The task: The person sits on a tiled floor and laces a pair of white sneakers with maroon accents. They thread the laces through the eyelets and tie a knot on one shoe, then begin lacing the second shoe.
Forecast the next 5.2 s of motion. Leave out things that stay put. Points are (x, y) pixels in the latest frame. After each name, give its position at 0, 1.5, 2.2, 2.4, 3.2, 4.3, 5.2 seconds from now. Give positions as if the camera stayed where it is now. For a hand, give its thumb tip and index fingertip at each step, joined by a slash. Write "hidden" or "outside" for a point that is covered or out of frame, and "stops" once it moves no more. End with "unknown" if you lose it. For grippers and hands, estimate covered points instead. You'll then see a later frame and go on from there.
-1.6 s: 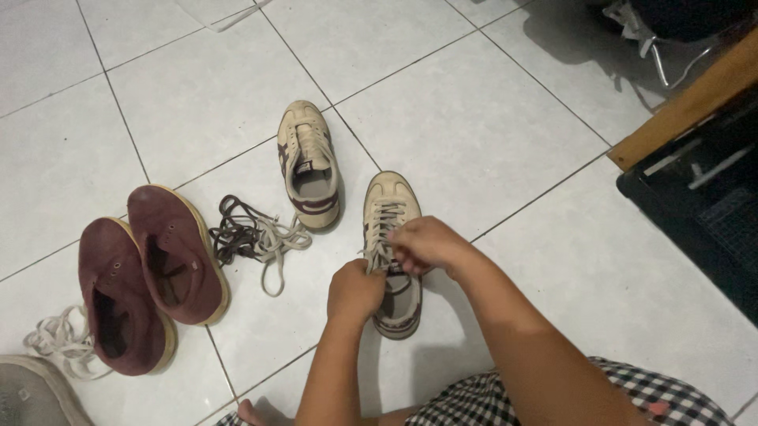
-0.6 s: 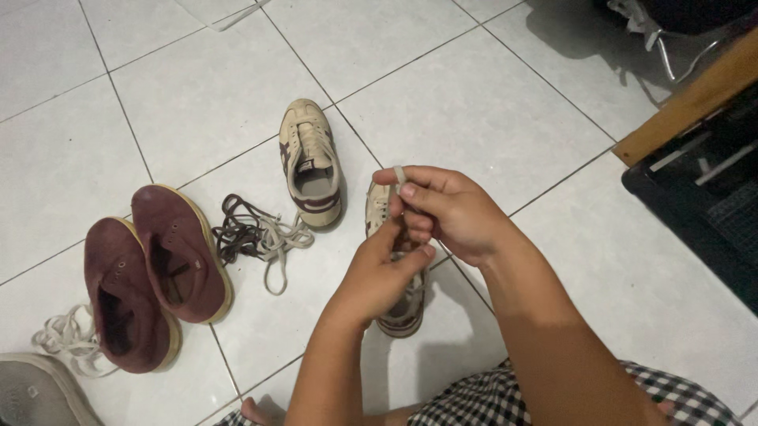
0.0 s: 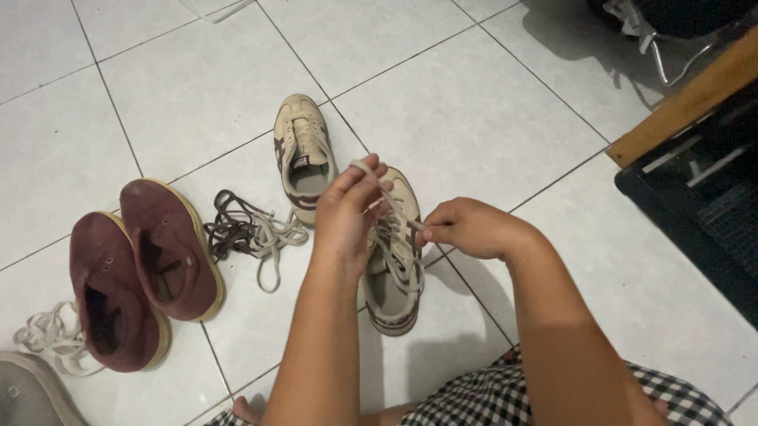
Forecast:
cream sneaker with maroon stripes: (393, 250) (383, 247) (379, 252) (377, 253) (382, 250) (379, 262) (380, 274)
off-white shoelace: (397, 219) (380, 233) (377, 241) (372, 241) (381, 243) (375, 249) (372, 282)
left hand: (371, 177)/(376, 163) (386, 262)/(386, 258) (391, 270)/(386, 267) (387, 276)/(390, 279) (385, 266)/(385, 264) (368, 270)/(370, 268) (359, 324)/(361, 317)
right hand: (420, 234)/(418, 241) (395, 270)/(397, 249) (398, 269)/(404, 252) (400, 268)/(407, 250) (395, 272)/(405, 261) (395, 282)/(392, 252) (386, 372)/(391, 302)

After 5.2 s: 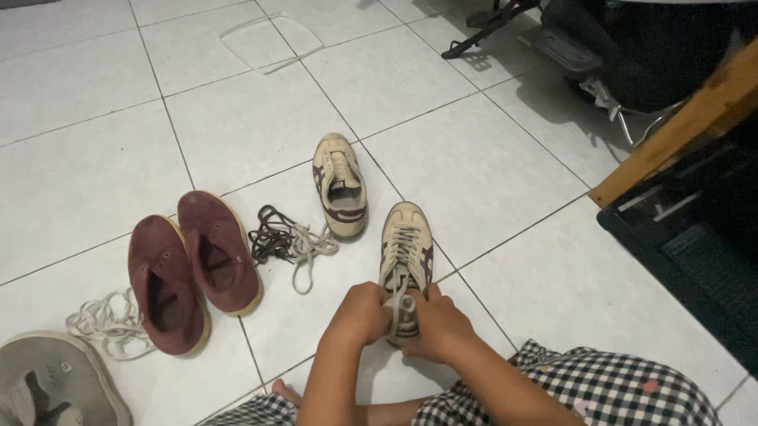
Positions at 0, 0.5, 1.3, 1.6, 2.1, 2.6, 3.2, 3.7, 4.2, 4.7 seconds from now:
cream sneaker with maroon stripes: (406, 270) (409, 272) (426, 147) (437, 132) (516, 162) (531, 195) (524, 184) (516, 201) stops
cream sneaker with maroon stripes: (340, 186) (340, 186) (340, 186) (340, 186) (340, 186) (340, 186) (340, 186) (335, 180) (335, 182) (368, 184)
off-white shoelace: (403, 272) (410, 274) (432, 144) (444, 129) (527, 154) (541, 186) (511, 209) stops
left hand: (385, 314)/(385, 311) (403, 333)/(402, 311) (416, 213)/(423, 200) (429, 194)/(433, 184) (500, 206)/(506, 198) (515, 236)/(520, 229) (439, 228)/(446, 186) (356, 217)/(346, 183) (339, 222)/(340, 207) (376, 234)/(375, 226)
right hand: (407, 358)/(411, 299) (400, 346)/(416, 304) (445, 220)/(430, 202) (455, 204)/(443, 186) (517, 221)/(512, 202) (530, 244)/(528, 234) (489, 214)/(484, 189) (366, 212)/(356, 189) (356, 223)/(351, 211) (388, 233)/(385, 223)

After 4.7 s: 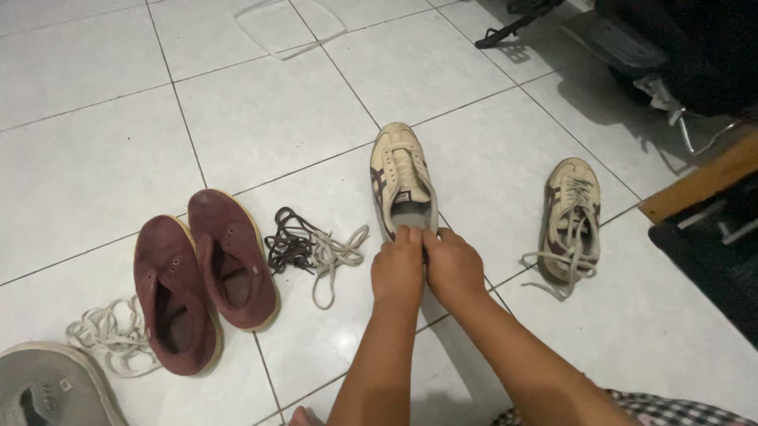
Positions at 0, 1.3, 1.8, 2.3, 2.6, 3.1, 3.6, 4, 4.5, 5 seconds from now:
cream sneaker with maroon stripes: (403, 191) (435, 267) (437, 267) stops
off-white shoelace: (335, 258) (336, 253) (376, 245) (458, 237) (481, 187) (535, 178) (456, 235) (473, 225) (496, 195) (476, 224)
left hand: (415, 251)/(413, 242) (356, 274)/(351, 257) (385, 254)/(382, 252) (491, 218)/(489, 214) (495, 190)/(496, 178) (471, 177)/(464, 183) (481, 189)/(469, 185) (468, 204)/(462, 191) (328, 204)/(320, 212) (358, 168)/(363, 156)
right hand: (430, 251)/(426, 240) (468, 335)/(465, 335) (468, 339)/(465, 335) (472, 225)/(464, 225) (514, 162)/(501, 166) (619, 123)/(605, 124) (500, 181)/(488, 189) (513, 183)/(506, 200) (671, 187)/(654, 197) (584, 191)/(576, 190)

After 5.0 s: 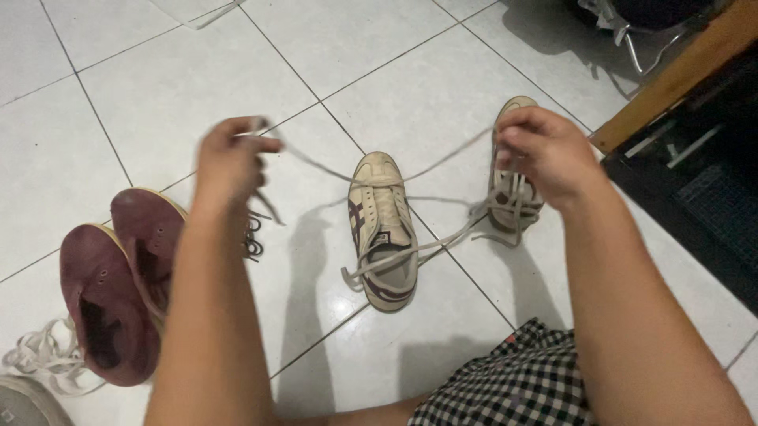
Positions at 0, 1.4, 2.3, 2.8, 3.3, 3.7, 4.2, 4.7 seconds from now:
off-white shoelace: (409, 181) (412, 168) (426, 169) stops
left hand: (258, 139)/(265, 125) (354, 158)/(348, 135) (359, 181)/(353, 185) (368, 186)/(363, 188) (376, 184)/(376, 181) (377, 189)/(377, 185) (375, 187)/(373, 184) (381, 213)/(374, 200)
right hand: (505, 129)/(497, 128) (431, 174)/(440, 149) (406, 224)/(402, 222) (408, 194)/(409, 199) (410, 188)/(407, 188) (409, 189)/(405, 188) (404, 193)/(401, 189) (398, 215)/(409, 203)

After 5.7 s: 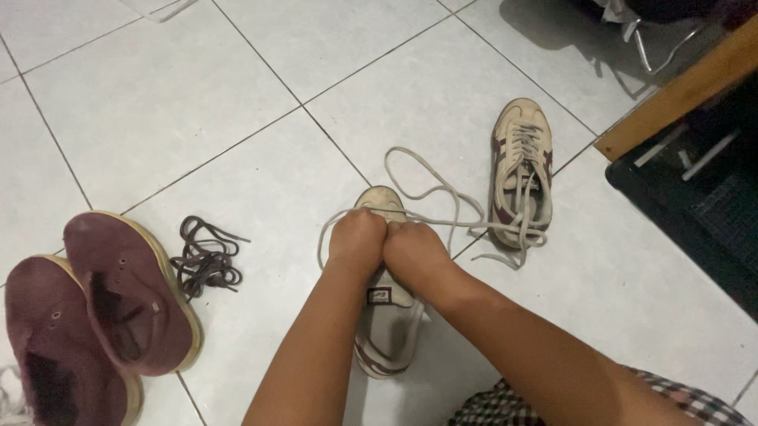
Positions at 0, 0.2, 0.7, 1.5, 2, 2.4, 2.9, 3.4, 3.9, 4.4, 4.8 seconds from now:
cream sneaker with maroon stripes: (385, 282) (388, 285) (382, 284) (379, 292) (376, 291) (381, 298) (390, 298) (391, 295) (394, 296) stops
left hand: (370, 232)/(371, 232) (373, 233)/(375, 236) (368, 242)/(362, 222) (377, 249)/(367, 230) (375, 241)/(365, 230) (372, 239)/(360, 226) (389, 254)/(391, 249) (386, 235)/(382, 241) (394, 253)/(390, 244) stops
right hand: (396, 249)/(394, 248) (398, 255)/(397, 252) (384, 244)/(383, 235) (376, 250)/(371, 241) (377, 247)/(374, 249) (377, 243)/(380, 236) (395, 258)/(397, 242) (399, 256)/(408, 232) (400, 255)/(403, 239) stops

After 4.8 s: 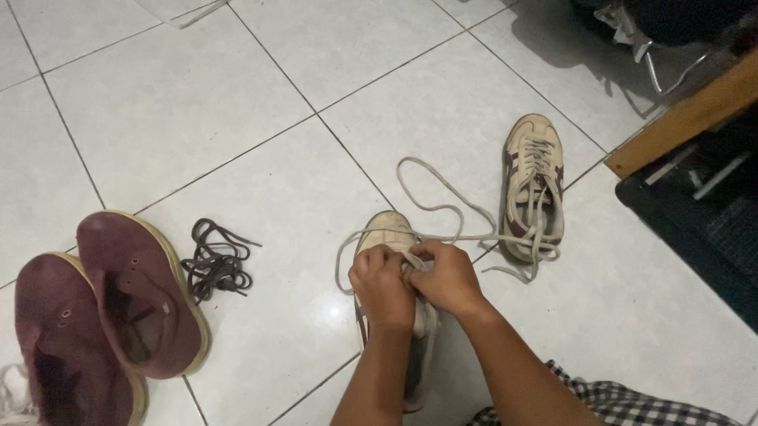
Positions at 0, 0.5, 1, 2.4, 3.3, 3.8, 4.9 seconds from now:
cream sneaker with maroon stripes: (409, 310) (408, 310) (398, 315) (388, 292) (384, 291) (378, 292) (395, 305)
off-white shoelace: (434, 214) (432, 214) (432, 215) (425, 215) (415, 225) (421, 229) (423, 241)
left hand: (405, 266)/(402, 257) (403, 267)/(399, 257) (397, 285)/(394, 277) (379, 253)/(377, 256) (366, 258)/(370, 252) (409, 311)/(411, 308) (393, 271)/(399, 255)
right hand: (406, 270)/(414, 248) (413, 268)/(415, 246) (407, 264)/(404, 255) (394, 245)/(394, 241) (412, 317)/(429, 308) (411, 309)/(419, 313) (391, 296)/(391, 293)

